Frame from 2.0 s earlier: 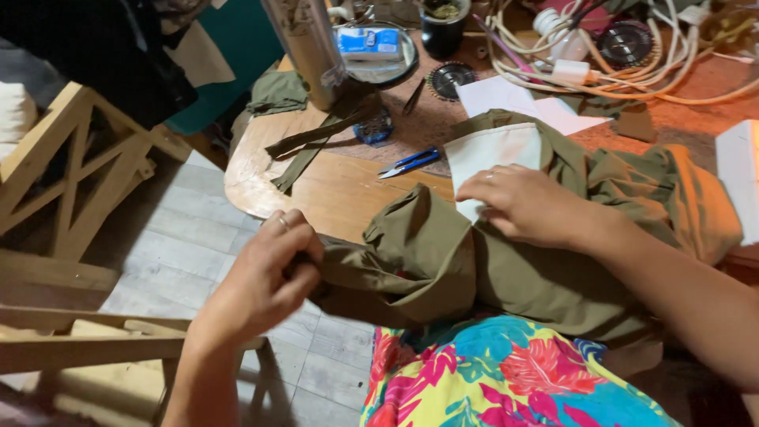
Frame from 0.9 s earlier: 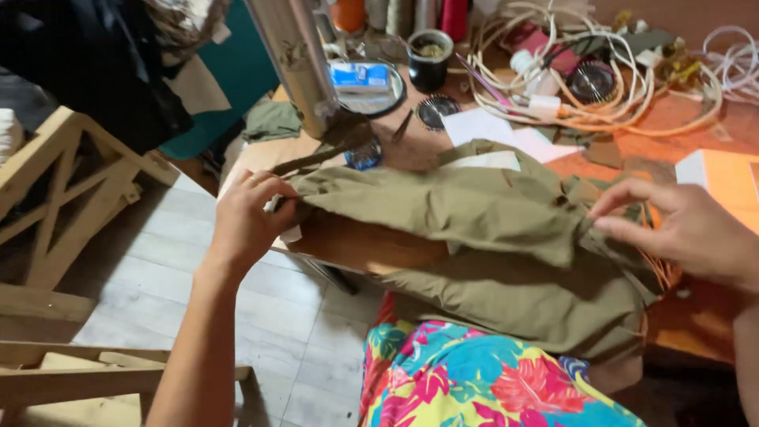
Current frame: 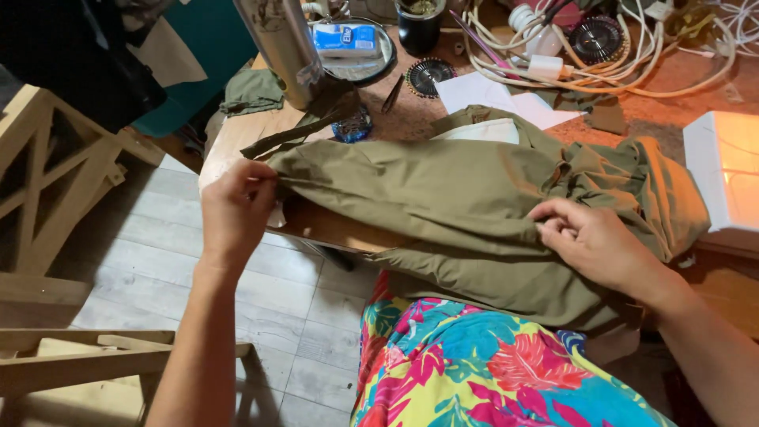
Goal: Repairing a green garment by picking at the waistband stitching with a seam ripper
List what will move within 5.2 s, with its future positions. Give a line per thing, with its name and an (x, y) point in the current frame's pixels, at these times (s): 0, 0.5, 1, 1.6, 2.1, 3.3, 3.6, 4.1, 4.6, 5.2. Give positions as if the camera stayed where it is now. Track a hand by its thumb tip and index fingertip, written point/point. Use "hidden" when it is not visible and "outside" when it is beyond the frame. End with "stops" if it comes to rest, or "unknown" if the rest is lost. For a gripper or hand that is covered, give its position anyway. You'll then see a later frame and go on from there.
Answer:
olive green trouser leg with elastic cuff: (415, 192) (414, 193) (413, 193) (463, 175) outside (383, 170) (385, 167) (330, 152) (338, 150) (348, 148)
blue thread snips: (387, 160) (387, 160) (387, 160) (387, 160) (387, 160) hidden hidden hidden (386, 158) (436, 263)
left hand: (268, 181)/(273, 177) (282, 192)/(284, 185) (281, 194)/(283, 186) (250, 139)/(257, 138) outside/(176, 5) (485, 263)/(479, 261) (478, 258)/(477, 255) (425, 109)/(424, 99) unknown
right hand: (541, 230)/(532, 225) (496, 256)/(505, 235) (503, 264)/(510, 254) (628, 153)/(621, 144) (636, 103)/(623, 90) (504, 272)/(503, 259) (506, 247)/(503, 234) (441, 218)/(434, 219) (414, 146)/(395, 142) (446, 264)/(427, 259)

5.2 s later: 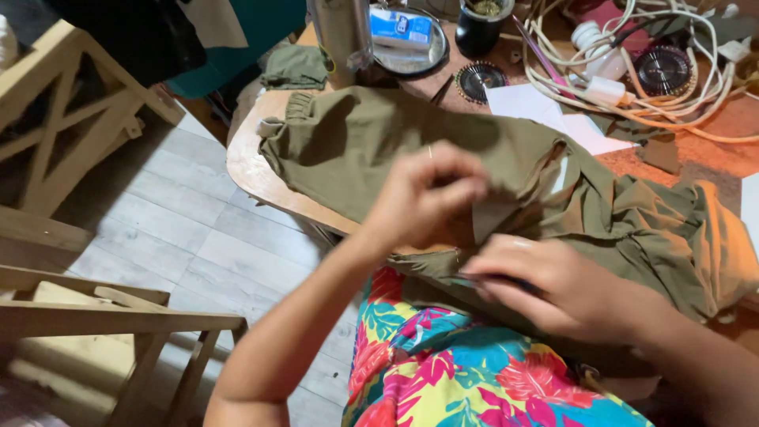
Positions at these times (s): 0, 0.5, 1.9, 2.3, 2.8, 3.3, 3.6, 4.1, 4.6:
olive green trouser leg with elastic cuff: (397, 142) (404, 166) (379, 155) (383, 151) stops
blue thread snips: (492, 282) (524, 254) (520, 234) (520, 238) (505, 237) stops
left hand: (482, 189)/(483, 180) (470, 302)/(454, 294) (473, 234)/(475, 223) (477, 232)/(483, 230) (478, 229)/(480, 233) stops
right hand: (488, 281)/(467, 272) (504, 275)/(511, 255) (495, 229)/(497, 214) (516, 240)/(522, 225) (504, 240)/(521, 228) (501, 238)/(519, 226) (499, 236)/(515, 225) (499, 229)/(517, 231) (506, 234)/(523, 236)

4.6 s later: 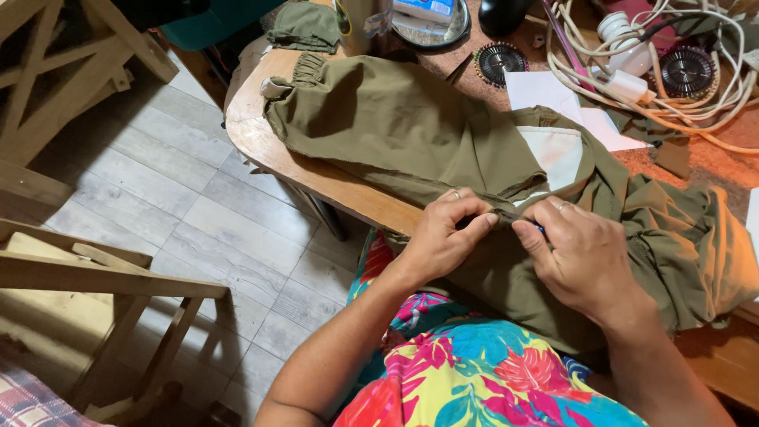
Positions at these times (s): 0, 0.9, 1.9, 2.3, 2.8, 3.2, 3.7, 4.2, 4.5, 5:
blue thread snips: (524, 222) (526, 222) (539, 195) (534, 191) (524, 188) (538, 202) (515, 198) (511, 197) (509, 197) (551, 196)
left hand: (493, 217)/(489, 224) (495, 220)/(494, 221) (483, 211)/(478, 207) (493, 212)/(484, 203) (491, 207)/(486, 204) (488, 195)/(486, 193) (490, 195)/(488, 197) (492, 199)/(488, 200) stops
right hand: (519, 224)/(534, 228) (514, 222)/(534, 230) (505, 201)/(501, 199) (505, 196)/(500, 192) (501, 188)/(495, 189) (540, 188)/(529, 211) (526, 192)/(530, 218) (520, 196)/(527, 217) (515, 197)/(537, 218) (510, 201)/(507, 191)

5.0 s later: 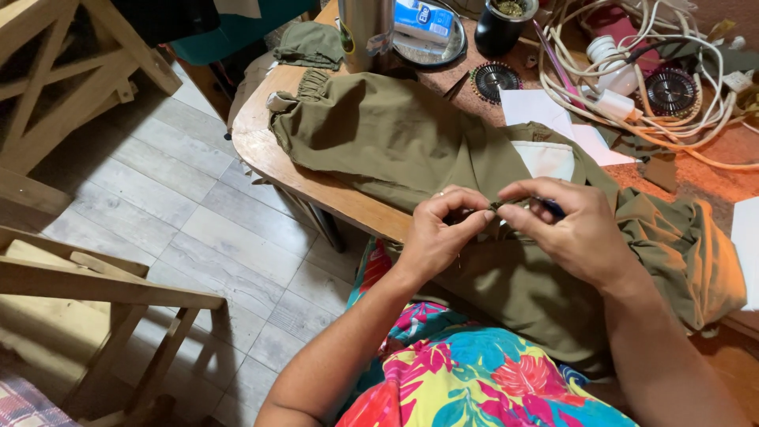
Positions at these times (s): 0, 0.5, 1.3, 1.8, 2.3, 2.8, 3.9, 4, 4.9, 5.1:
olive green trouser leg with elastic cuff: (394, 138) (395, 136) (392, 138) (395, 139) (394, 138) (393, 138) (393, 138) (393, 138) (391, 133) (378, 126)
blue thread snips: (546, 205) (536, 195) (533, 180) (506, 208) (501, 207) (499, 207) (523, 198) (523, 198) (519, 187) (517, 142)
left hand: (489, 214)/(487, 214) (489, 216)/(487, 217) (485, 211)/(483, 201) (481, 206)/(482, 200) (482, 207)/(482, 199) (486, 208)/(484, 197) (477, 209)/(479, 195) (475, 210)/(479, 201) (460, 183)/(458, 175) (456, 135)/(453, 127)
right hand: (507, 210)/(504, 200) (504, 204)/(506, 206) (516, 181)/(509, 191) (516, 206)/(528, 230) (510, 199)/(527, 230) (507, 193)/(517, 225) (498, 202)/(491, 203) (497, 202)/(491, 204) (487, 200)/(486, 199) (487, 157)/(487, 156)

